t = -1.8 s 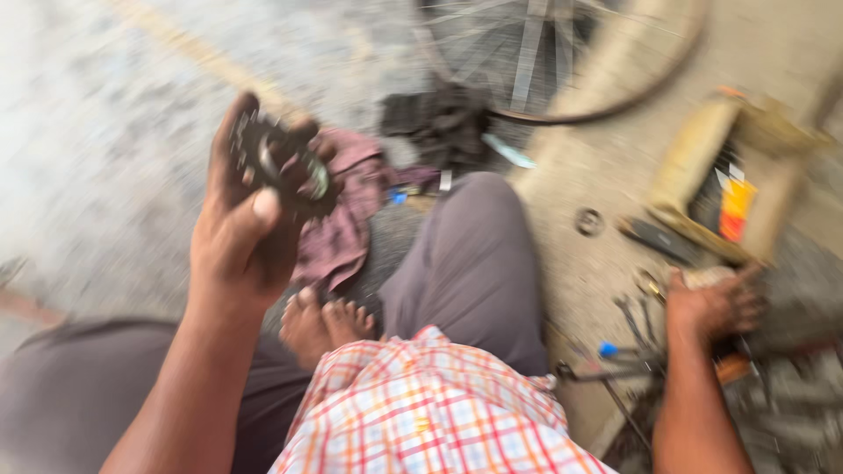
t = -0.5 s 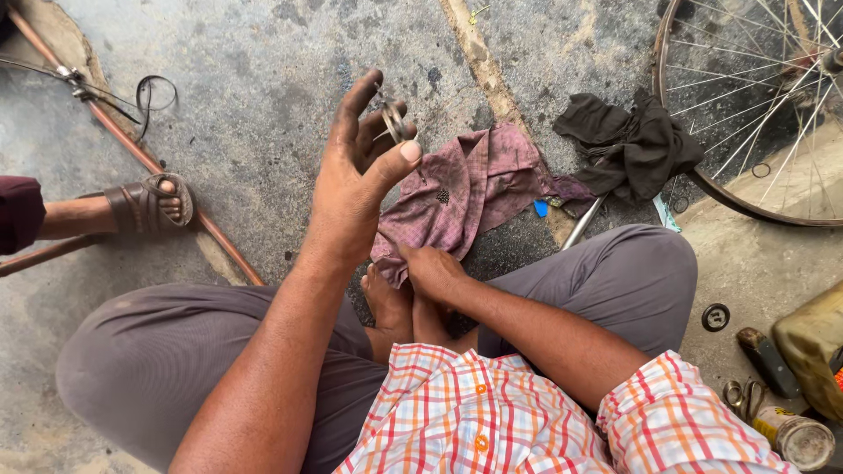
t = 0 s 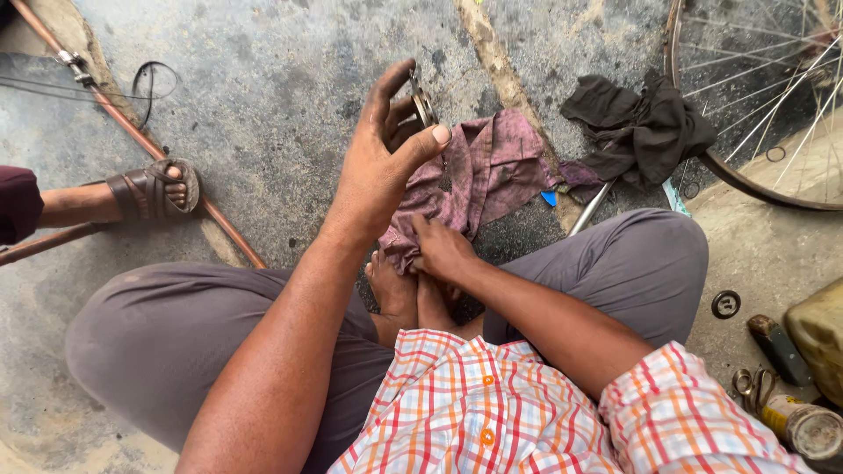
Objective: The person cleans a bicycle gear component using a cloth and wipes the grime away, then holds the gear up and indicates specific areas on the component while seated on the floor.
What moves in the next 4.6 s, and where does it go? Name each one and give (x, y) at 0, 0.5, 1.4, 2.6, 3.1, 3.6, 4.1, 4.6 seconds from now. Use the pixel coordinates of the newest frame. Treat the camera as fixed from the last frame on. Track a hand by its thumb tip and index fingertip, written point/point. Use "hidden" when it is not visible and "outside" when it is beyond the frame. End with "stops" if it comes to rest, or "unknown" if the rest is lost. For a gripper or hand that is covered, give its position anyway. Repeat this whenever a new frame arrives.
toothed metal bicycle sprocket: (423, 108) (422, 138) (404, 170) (439, 203) stops
left hand: (445, 135)/(405, 63) (440, 161)/(413, 108) (377, 141)/(414, 140) (422, 177)/(452, 199) (428, 176)/(451, 202) (426, 175)/(452, 201) (421, 175)/(455, 203) (421, 172)/(449, 199)
right hand: (417, 262)/(421, 231) (473, 189)/(473, 183) (467, 195)/(460, 192) (453, 199)/(453, 193) stops

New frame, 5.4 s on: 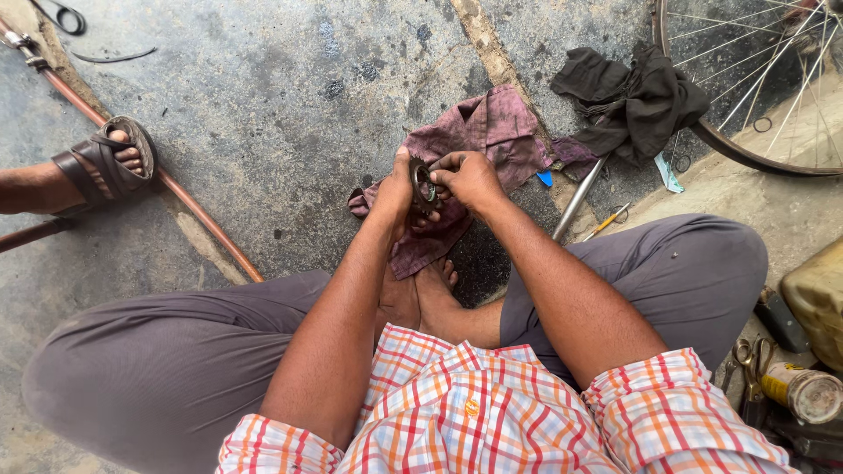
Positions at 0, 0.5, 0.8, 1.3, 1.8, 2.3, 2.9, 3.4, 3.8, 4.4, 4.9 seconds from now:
toothed metal bicycle sprocket: (421, 184) (422, 185) (421, 184) (422, 184) (419, 183) (421, 183) (395, 187) (417, 183) stops
left hand: (399, 149)/(433, 181) (399, 150)/(435, 182) (398, 152)/(436, 182) (396, 146)/(430, 177) (394, 143)/(431, 184) (395, 142)/(432, 181) (375, 148)/(412, 183) (394, 142)/(424, 184) (392, 141)/(425, 179) stops
right hand: (433, 176)/(433, 171) (433, 177)/(432, 173) (434, 175)/(432, 171) (434, 177)/(433, 171) (431, 179)/(428, 173) (434, 176)/(430, 171) (406, 180)/(404, 170) (427, 178)/(425, 169) stops

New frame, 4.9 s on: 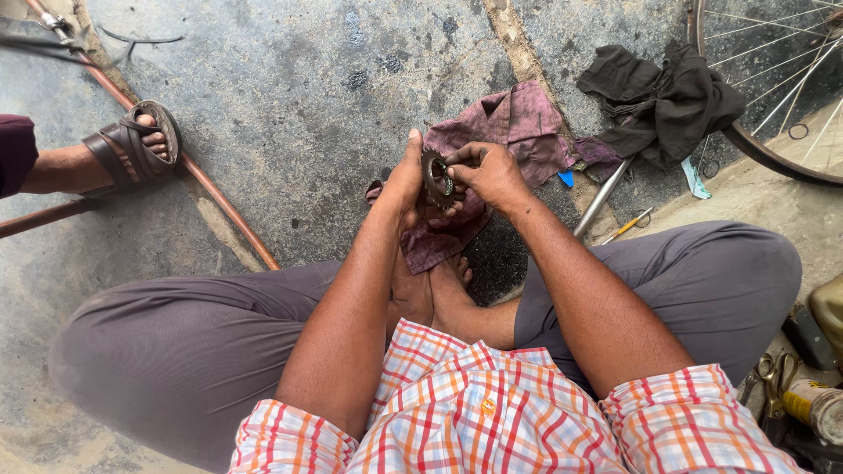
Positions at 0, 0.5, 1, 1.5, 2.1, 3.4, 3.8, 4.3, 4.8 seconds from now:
toothed metal bicycle sprocket: (437, 179) (438, 182) (440, 185) (439, 186) (442, 185) (446, 181) (447, 179) (457, 157) (463, 156)
left hand: (410, 133)/(452, 170) (410, 137)/(448, 169) (413, 138)/(446, 172) (414, 138)/(453, 170) (419, 136)/(455, 171) (428, 133)/(456, 165) (431, 132)/(456, 164) (450, 147)/(455, 120) (464, 164)/(466, 116)
right hand: (452, 171)/(450, 163) (451, 173)/(446, 164) (452, 174)/(447, 167) (454, 175)/(449, 168) (453, 173)/(454, 165) (461, 172)/(460, 166) (461, 174)/(460, 165) (477, 157)/(475, 147) (476, 154)/(473, 142)

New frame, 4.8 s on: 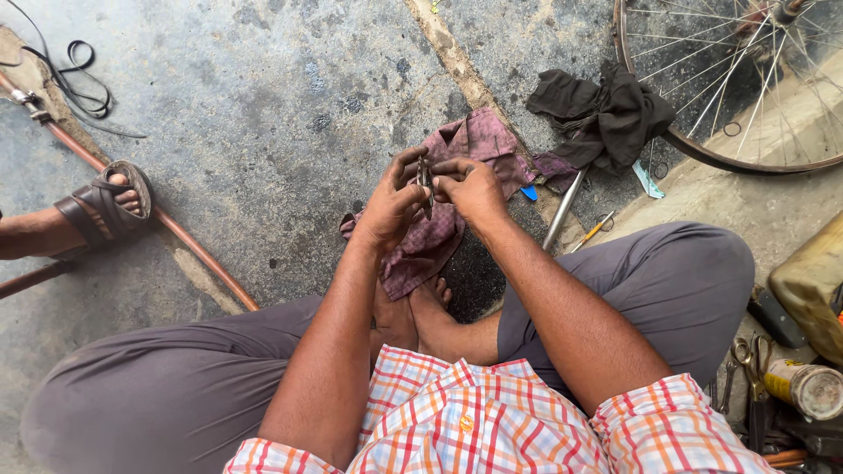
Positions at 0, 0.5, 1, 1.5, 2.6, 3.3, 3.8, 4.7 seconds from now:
right hand: (437, 182)/(434, 171) (437, 182)/(433, 173) (436, 183)/(434, 173) (446, 180)/(436, 167) (442, 178)/(438, 166) (443, 178)/(442, 169) (441, 180)/(440, 167) (441, 221)/(440, 135)

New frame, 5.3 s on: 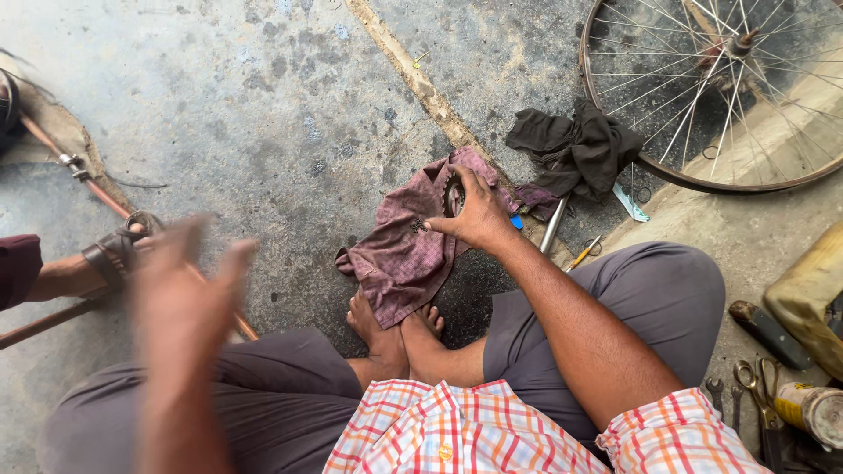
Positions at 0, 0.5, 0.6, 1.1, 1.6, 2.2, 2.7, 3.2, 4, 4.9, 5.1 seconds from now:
toothed metal bicycle sprocket: (454, 196) (448, 192) (450, 195) (448, 197) (446, 199) (441, 200) (423, 223) (409, 235) (417, 240) (418, 233) (416, 231)
right hand: (427, 229)/(454, 163) (417, 226)/(451, 167) (419, 223)/(454, 166) (418, 227)/(453, 165) (415, 229)/(452, 163) (412, 229)/(447, 162) (387, 257)/(427, 165) (462, 218)/(424, 212) (466, 241)/(432, 218) (463, 253)/(442, 225) (470, 255)/(440, 243)

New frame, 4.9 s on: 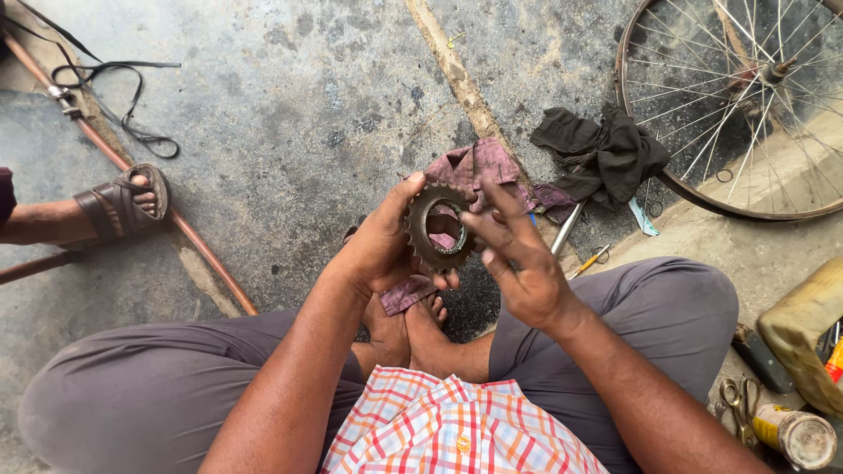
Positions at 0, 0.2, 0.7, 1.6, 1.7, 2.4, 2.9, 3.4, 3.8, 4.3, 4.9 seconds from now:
toothed metal bicycle sprocket: (441, 228) (439, 225) (451, 217) (458, 223) (458, 223) (460, 228) (460, 230) (459, 234) (460, 225) (467, 232) (460, 232)
left hand: (413, 174)/(470, 202) (410, 172)/(469, 199) (428, 204)/(453, 166) (437, 219)/(464, 171) (438, 218)/(467, 170) (444, 220)/(468, 176) (433, 203)/(470, 180) (434, 203)/(474, 186) (443, 228)/(472, 169) (455, 247)/(472, 177) (437, 204)/(477, 193)
right hand: (486, 253)/(469, 222) (494, 256)/(467, 241) (493, 263)/(475, 227) (508, 255)/(474, 236) (508, 253)/(474, 235) (509, 257)/(477, 244) (506, 257)/(469, 241) (500, 249)/(468, 235) (494, 264)/(485, 225) (503, 264)/(475, 249) (515, 256)/(487, 238)

